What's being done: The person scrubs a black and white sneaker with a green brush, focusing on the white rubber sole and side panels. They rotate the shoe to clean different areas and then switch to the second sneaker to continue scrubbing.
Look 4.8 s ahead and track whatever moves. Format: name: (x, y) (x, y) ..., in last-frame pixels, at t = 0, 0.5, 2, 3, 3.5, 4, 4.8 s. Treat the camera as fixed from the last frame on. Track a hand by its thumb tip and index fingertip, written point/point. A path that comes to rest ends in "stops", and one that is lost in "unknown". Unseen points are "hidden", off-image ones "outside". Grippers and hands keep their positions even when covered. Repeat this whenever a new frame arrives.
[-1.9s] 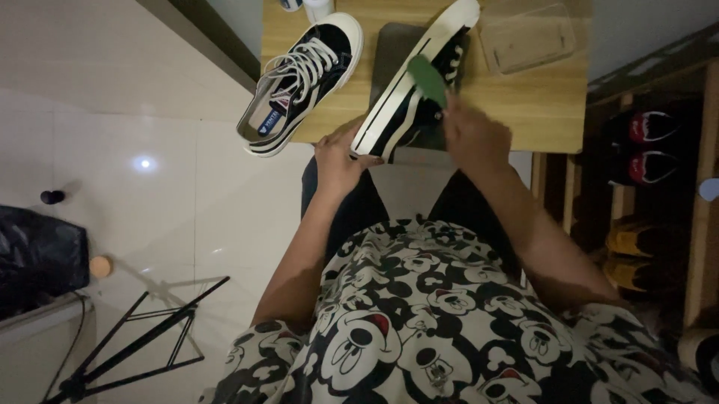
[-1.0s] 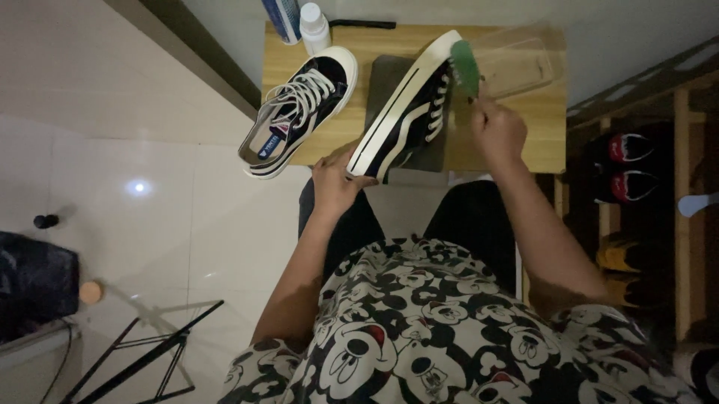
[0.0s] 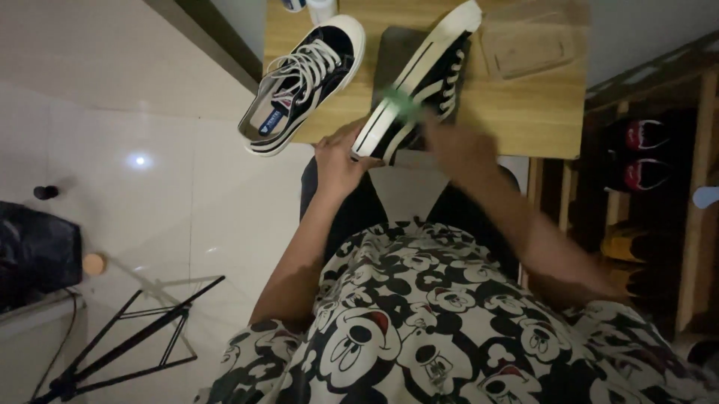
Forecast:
green scrub brush: (406, 108) (434, 89) (421, 112) (401, 122) (426, 80) (437, 75) (422, 101)
right hand: (431, 135)/(431, 115) (446, 125)/(453, 112) (430, 134)/(441, 138) (424, 152)/(423, 146) (450, 114)/(462, 125) (453, 113)/(455, 98) (435, 128)/(436, 124)

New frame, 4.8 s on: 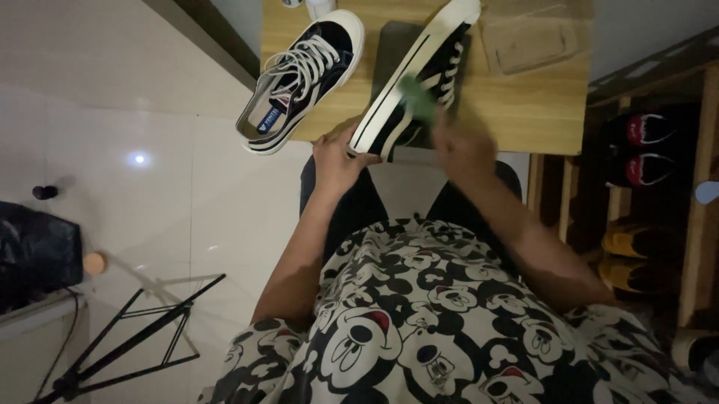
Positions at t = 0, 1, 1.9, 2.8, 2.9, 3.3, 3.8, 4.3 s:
green scrub brush: (419, 99) (442, 81) (390, 134) (399, 123) (403, 122) (435, 86) (405, 118) (416, 114)
right hand: (433, 126)/(433, 122) (458, 116)/(460, 95) (418, 160)/(411, 140) (423, 151)/(423, 148) (433, 143)/(434, 144) (455, 118)/(456, 132) (434, 141)/(430, 152) (444, 134)/(440, 141)

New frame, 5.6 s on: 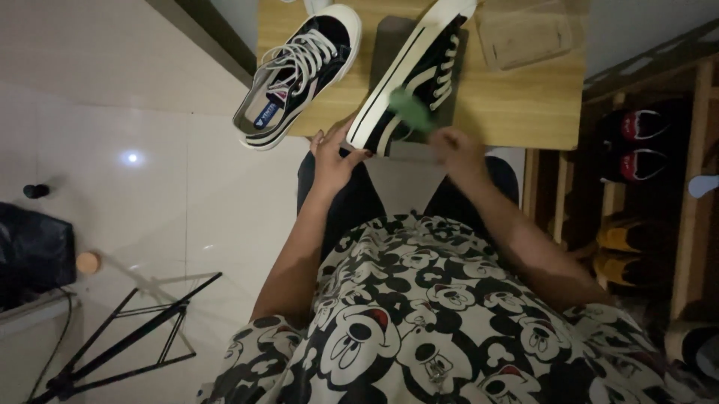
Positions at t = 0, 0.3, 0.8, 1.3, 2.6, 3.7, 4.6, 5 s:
green scrub brush: (412, 111) (403, 119) (402, 121) (404, 120) (388, 136) (394, 126) (365, 138) (375, 137)
black and white sneaker: (412, 75) (413, 75) (412, 75) (413, 73) (413, 74) (412, 76) (429, 88) (421, 82)
left hand: (371, 148)/(355, 117) (371, 150)/(355, 116) (370, 148)/(355, 116) (370, 148)/(356, 117) (368, 145)/(357, 117) (370, 147)/(350, 121) (374, 163)/(384, 162) (362, 167)/(370, 182)
right hand: (437, 136)/(435, 137) (429, 142)/(427, 144) (429, 147)/(425, 153) (430, 147)/(427, 149) (417, 155)/(414, 162) (421, 142)/(417, 149) (419, 146)/(419, 140) (420, 146)/(421, 131)

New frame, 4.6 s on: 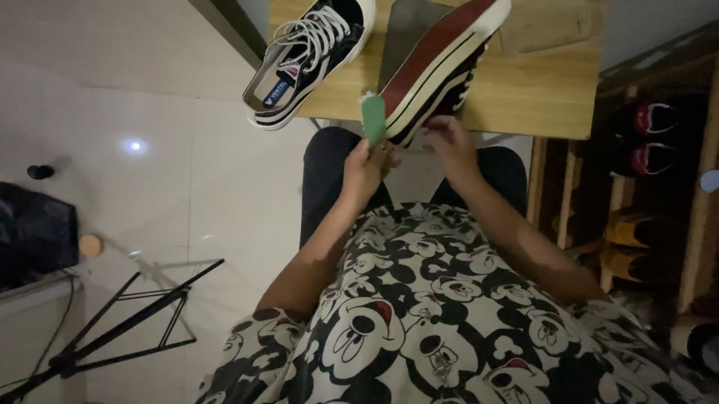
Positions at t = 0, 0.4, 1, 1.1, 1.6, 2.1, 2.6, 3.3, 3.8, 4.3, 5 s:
green scrub brush: (374, 120) (384, 118) (370, 120) (384, 128) (378, 119) (374, 124) (373, 127) (369, 131) (363, 138) (359, 134) (366, 103)
black and white sneaker: (440, 70) (433, 63) (427, 61) (426, 62) (424, 56) (424, 54) (421, 54) (420, 56) (413, 53) stops
left hand: (383, 146)/(392, 145) (371, 149)/(377, 164) (351, 152)/(363, 159) (362, 155)/(372, 166) (355, 151)/(364, 160) (351, 156)/(360, 166) (357, 158)/(362, 164) (351, 156)/(360, 169) (349, 161)/(358, 173) (341, 157)/(350, 171) (347, 131)/(353, 152)
right hand: (428, 130)/(428, 124) (430, 129)/(431, 113) (407, 108)/(417, 109) (409, 107)/(419, 109) (416, 107)/(423, 103) (410, 101)/(422, 99) (412, 104)/(422, 104) (402, 122)/(406, 117) (393, 117)/(402, 111) stops

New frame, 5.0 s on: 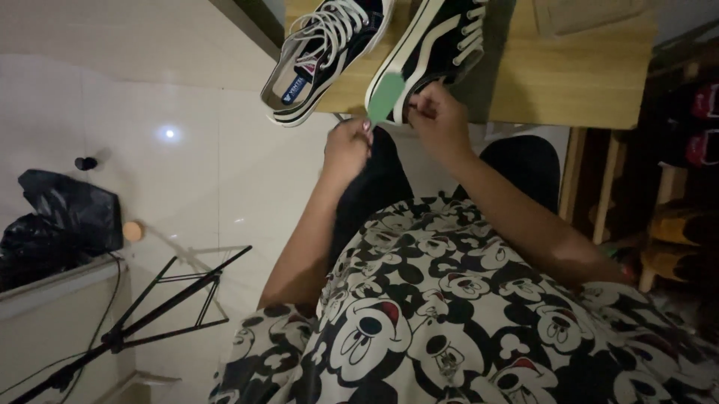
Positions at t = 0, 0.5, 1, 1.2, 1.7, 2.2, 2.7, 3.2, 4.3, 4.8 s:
green scrub brush: (384, 98) (380, 102) (374, 114) (388, 75) (376, 117) (382, 104) (381, 103) (379, 87) (410, 54) (397, 64)
left hand: (365, 127)/(371, 149) (360, 137)/(371, 150) (360, 147)/(370, 161) (366, 112)/(379, 121) (361, 146)/(370, 161) (372, 133)/(381, 145) (375, 140)/(384, 145) (358, 125)/(371, 130) (385, 78)/(384, 85) (377, 94)/(377, 105)

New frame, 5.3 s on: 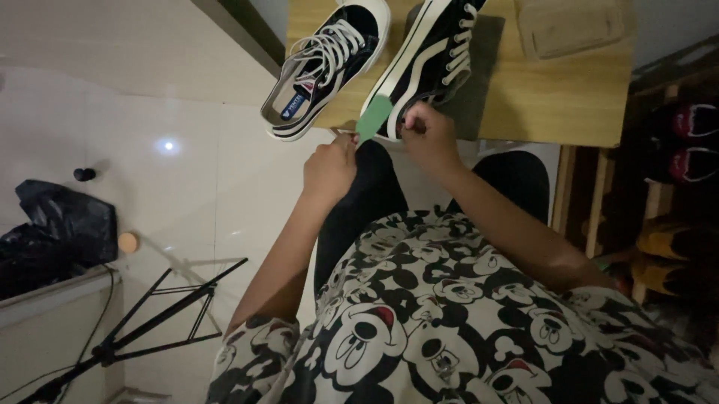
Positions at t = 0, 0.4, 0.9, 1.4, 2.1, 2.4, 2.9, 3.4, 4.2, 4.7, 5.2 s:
green scrub brush: (373, 118) (391, 84) (377, 109) (370, 135) (374, 121) (388, 87) (370, 125) (395, 77) (369, 117) (379, 103) (369, 113)
black and white sneaker: (429, 55) (432, 56) (427, 52) (426, 59) (427, 56) (433, 55) (434, 57) (442, 53) stops
left hand: (353, 143)/(351, 154) (374, 104)/(375, 113) (360, 135)/(363, 141) (355, 163)/(359, 170) (359, 149)/(361, 159) (370, 107)/(366, 128) (354, 153)/(359, 156) (378, 104)/(376, 116) (358, 145)/(360, 141) (366, 132)/(367, 133) (356, 142)/(364, 143)
right hand: (406, 127)/(410, 128) (405, 126)/(409, 126) (404, 131)/(405, 128) (404, 142)/(408, 135) (404, 137)/(409, 134) (400, 138)/(404, 136) (403, 134)/(404, 133) (400, 141)/(402, 134) (397, 136)/(400, 127) (398, 136)/(397, 127) (400, 125)/(394, 109)

